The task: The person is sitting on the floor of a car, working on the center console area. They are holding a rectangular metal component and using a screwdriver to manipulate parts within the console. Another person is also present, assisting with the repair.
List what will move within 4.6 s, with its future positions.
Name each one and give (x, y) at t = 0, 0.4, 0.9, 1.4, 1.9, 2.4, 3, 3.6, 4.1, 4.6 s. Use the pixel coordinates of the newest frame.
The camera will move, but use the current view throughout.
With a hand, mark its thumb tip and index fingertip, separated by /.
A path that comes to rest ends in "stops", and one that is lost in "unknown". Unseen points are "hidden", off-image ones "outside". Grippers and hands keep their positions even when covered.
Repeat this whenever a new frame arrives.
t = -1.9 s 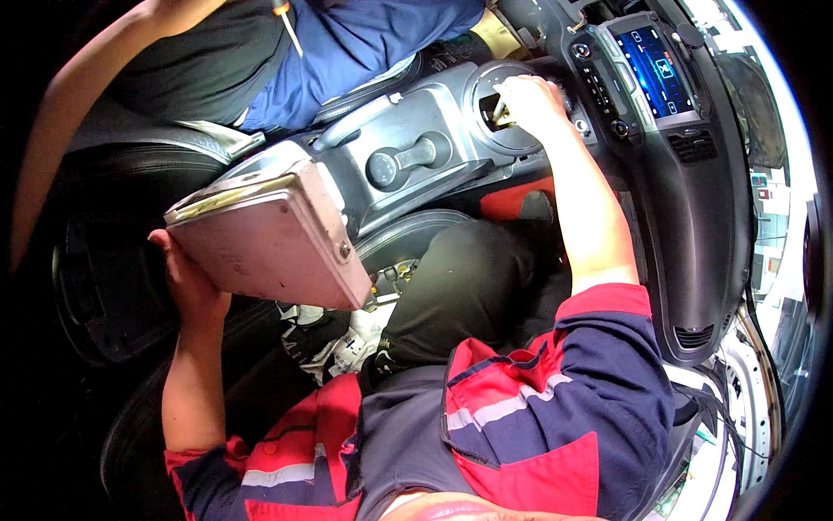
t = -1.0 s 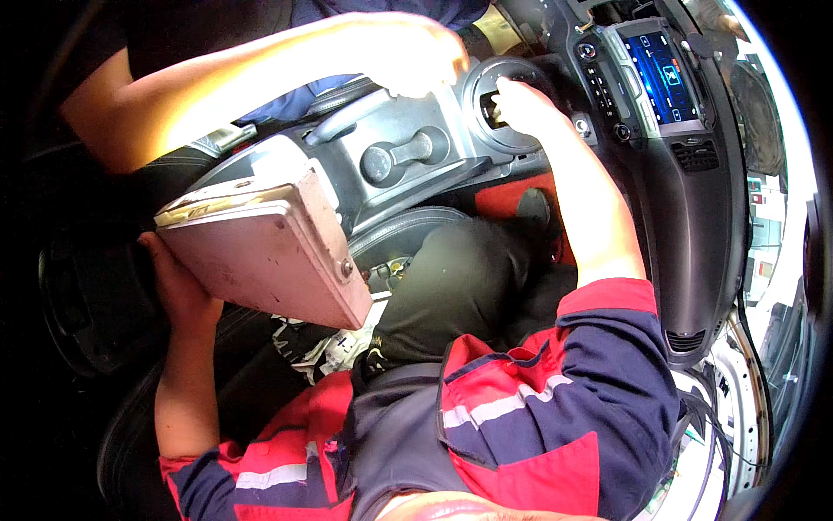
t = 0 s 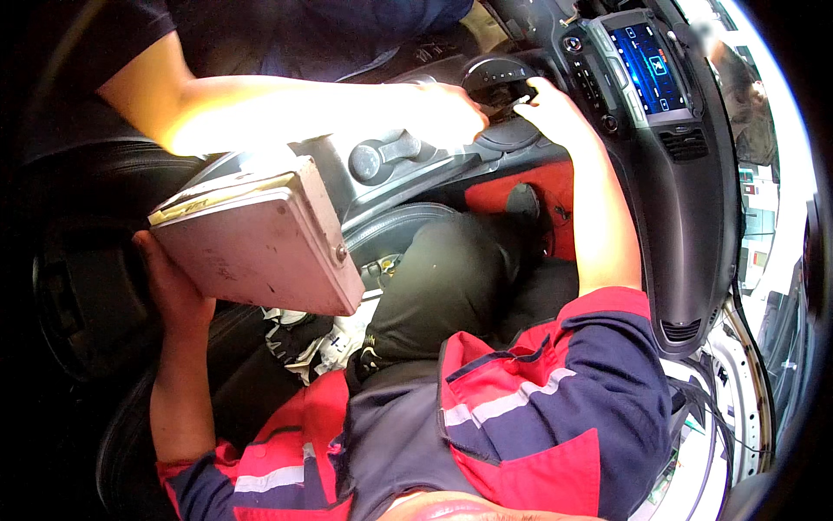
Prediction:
rectangular metal work light: (258, 236) (257, 234) (248, 238) (247, 325) (253, 318) (257, 306) (255, 301) (261, 290) stops
console trim panel with cup holders: (391, 154) (407, 134) (407, 145) (404, 124) (384, 139) (388, 144) (388, 151) (397, 150) (394, 151) (387, 148)
left hand: (137, 240)/(180, 207) (141, 234)/(178, 200) (136, 236)/(171, 200) (138, 255)/(184, 242) (142, 248)/(189, 239) (145, 242)/(193, 236) (140, 251)/(185, 238) (150, 237)/(193, 220) (144, 246)/(180, 221) (145, 243)/(183, 223)
right hand: (522, 105)/(532, 84) (407, 189)/(409, 181) (418, 183)/(420, 179) (440, 172)/(430, 158) (399, 186)/(406, 184) (393, 195)/(398, 192) (396, 234)/(397, 225) (412, 211)/(411, 205) (423, 210)/(423, 206) (391, 202)/(397, 202)

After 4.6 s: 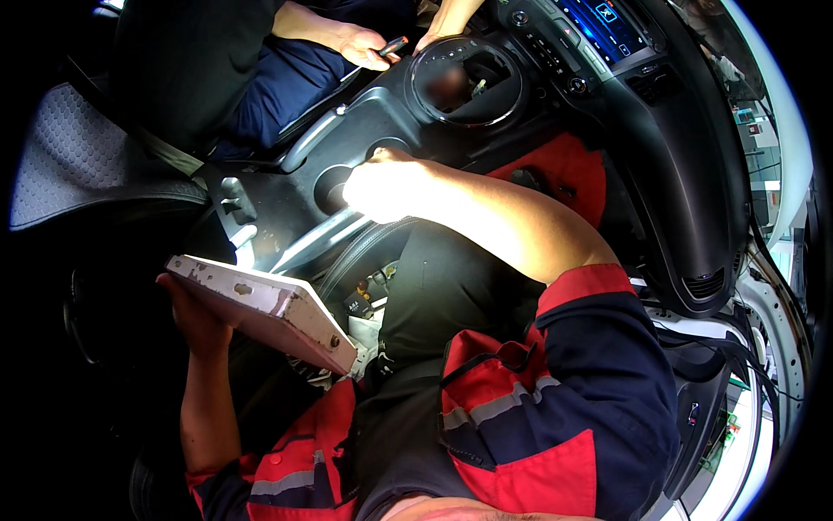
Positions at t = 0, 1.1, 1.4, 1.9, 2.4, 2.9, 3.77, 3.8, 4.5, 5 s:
rectangular metal work light: (265, 311) (264, 312) (264, 313) (264, 318) (265, 313) (264, 311) (245, 294) (249, 289) hidden hidden
console trim panel with cup holders: (359, 162) (360, 160) (359, 161) (315, 231) (366, 160) (340, 196) (497, 157) stops
left hand: (161, 281)/(190, 259) (159, 284)/(185, 260) (160, 284)/(182, 263) (159, 284)/(187, 262) (160, 280)/(193, 259) (162, 278)/(191, 259) (166, 284)/(199, 256) (171, 277)/(205, 248) (222, 305)/(238, 275) (244, 298)/(232, 273)
right hand: (376, 211)/(382, 209) (377, 210)/(383, 210) (371, 219)/(376, 220) (367, 207)/(373, 207) (369, 198)/(369, 185) (359, 203)/(364, 191) (414, 244)/(419, 231) (422, 244)/(428, 230) (523, 287)/(519, 270) (535, 287)/(531, 276)

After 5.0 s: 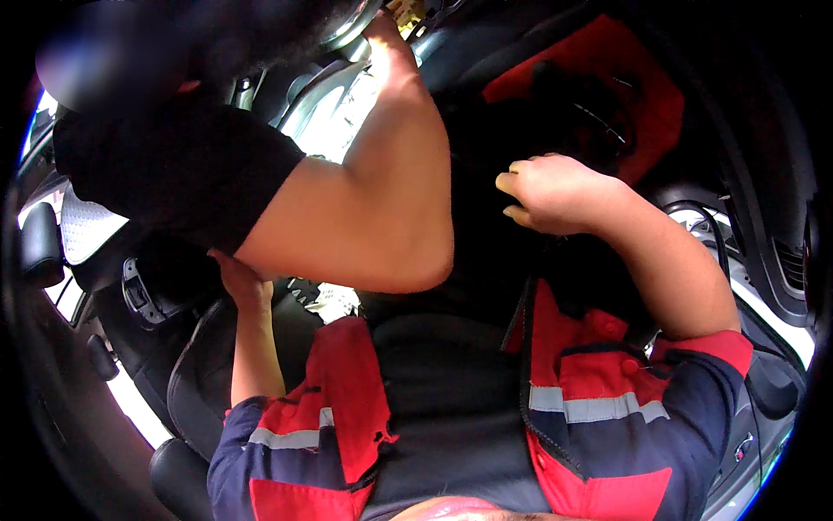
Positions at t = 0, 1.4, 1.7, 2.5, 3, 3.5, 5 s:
rectangular metal work light: hidden (385, 218) (488, 122) (474, 75) (469, 74) (446, 62) (444, 44)
left hand: (229, 249)/(228, 230) (263, 207)/(313, 179) (317, 97)/(374, 86) (370, 80)/(414, 57) (376, 82)/(416, 67) (365, 82)/(402, 66) (248, 177)/(297, 167)
right hand: (517, 212)/(519, 196) (528, 292)/(527, 292) (533, 287)/(529, 282) (613, 227)/(629, 222) (574, 181)/(598, 168) (547, 186)/(558, 181) (568, 65)/(521, 28)

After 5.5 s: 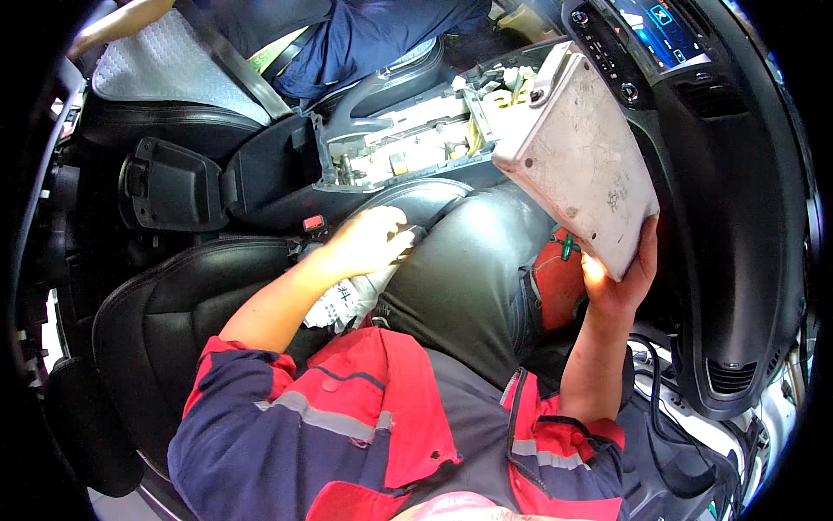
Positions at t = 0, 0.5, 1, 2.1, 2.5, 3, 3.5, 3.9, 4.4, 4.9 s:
rectangular metal work light: (579, 159) (595, 156) (657, 177) (536, 171) (570, 147) (578, 162) (591, 172) (602, 170) (615, 172) (606, 168)
left hand: (405, 235)/(399, 225) (318, 145)/(296, 143) (383, 134)/(374, 110) (503, 169)/(527, 170) (552, 168)/(567, 161) (566, 177)/(575, 171) (590, 181)/(587, 181) (602, 177)/(599, 179) (613, 172)/(613, 179) (603, 170)/(607, 176)
right hand: (657, 223)/(632, 186) (668, 226)/(645, 188) (711, 257)/(697, 222) (597, 294)/(603, 298) (590, 290)/(595, 295) (550, 283)/(556, 283) (578, 317)/(581, 320) (582, 318)/(587, 321) (586, 304)/(588, 314) (607, 292)/(603, 290)

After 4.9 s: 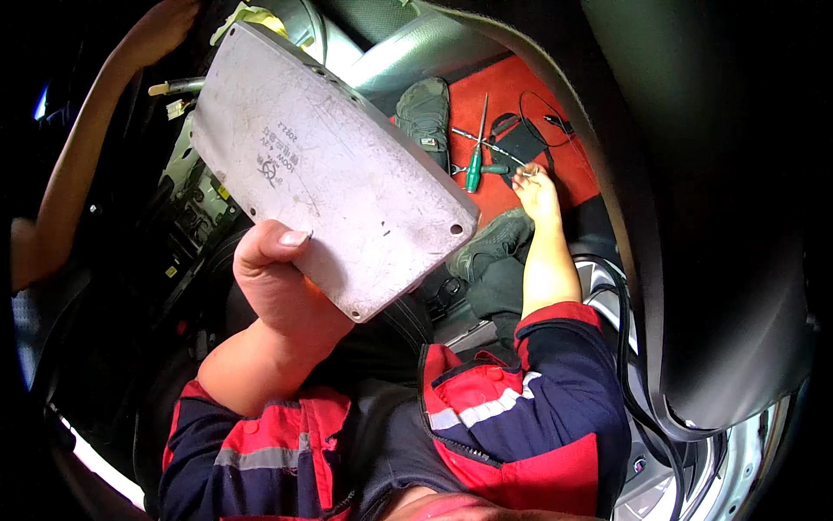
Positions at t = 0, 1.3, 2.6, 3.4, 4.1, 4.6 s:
rectangular metal work light: (328, 169) (343, 166) (383, 176) (342, 151) (381, 135) (362, 127)
flat black plastic cover piece: (519, 146) (525, 148) (525, 165) (524, 209) (582, 392) (613, 341)
left hand: (286, 238)/(364, 147) (320, 235)/(376, 161) (386, 249)/(419, 197) (330, 201)/(355, 145) (357, 178)/(382, 142) (337, 165)/(353, 124)
right hand: (533, 168)/(527, 166) (515, 155)/(511, 158) (517, 177)/(517, 189) (527, 185)/(532, 194) (570, 369)/(564, 376) (610, 345)/(611, 347)

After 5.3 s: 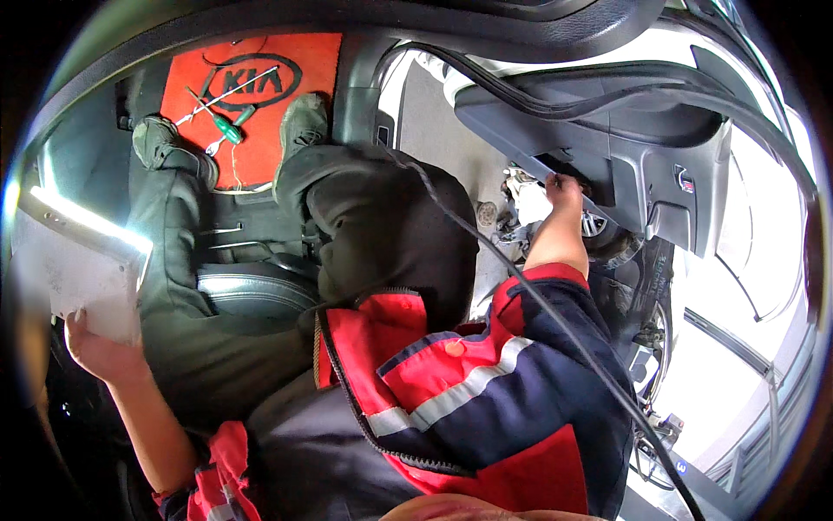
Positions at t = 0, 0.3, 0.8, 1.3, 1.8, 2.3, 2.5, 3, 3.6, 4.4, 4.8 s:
rectangular metal work light: (78, 264) (78, 261) (73, 269) (104, 350) (121, 326) (118, 342) (113, 334) (107, 270) (113, 357) (59, 261) (43, 236)
left hand: (77, 303)/(79, 271) (74, 305)/(75, 280) (90, 320)/(77, 271) (143, 393)/(111, 341) (160, 393)/(142, 361) (151, 404)/(132, 382) (149, 399)/(131, 369) (196, 367)/(179, 350) (229, 377)/(217, 372) (175, 424)/(169, 430) (182, 425)/(179, 437)
right hand: (563, 174)/(561, 172) (588, 163)/(575, 156) (470, 182)/(469, 178) (423, 198)/(458, 175) (168, 380)/(148, 316) (159, 371)/(132, 313) (151, 354)/(129, 312) (129, 308)/(124, 246) (140, 397)/(120, 338) (55, 296)/(63, 226) (30, 245)/(43, 207)

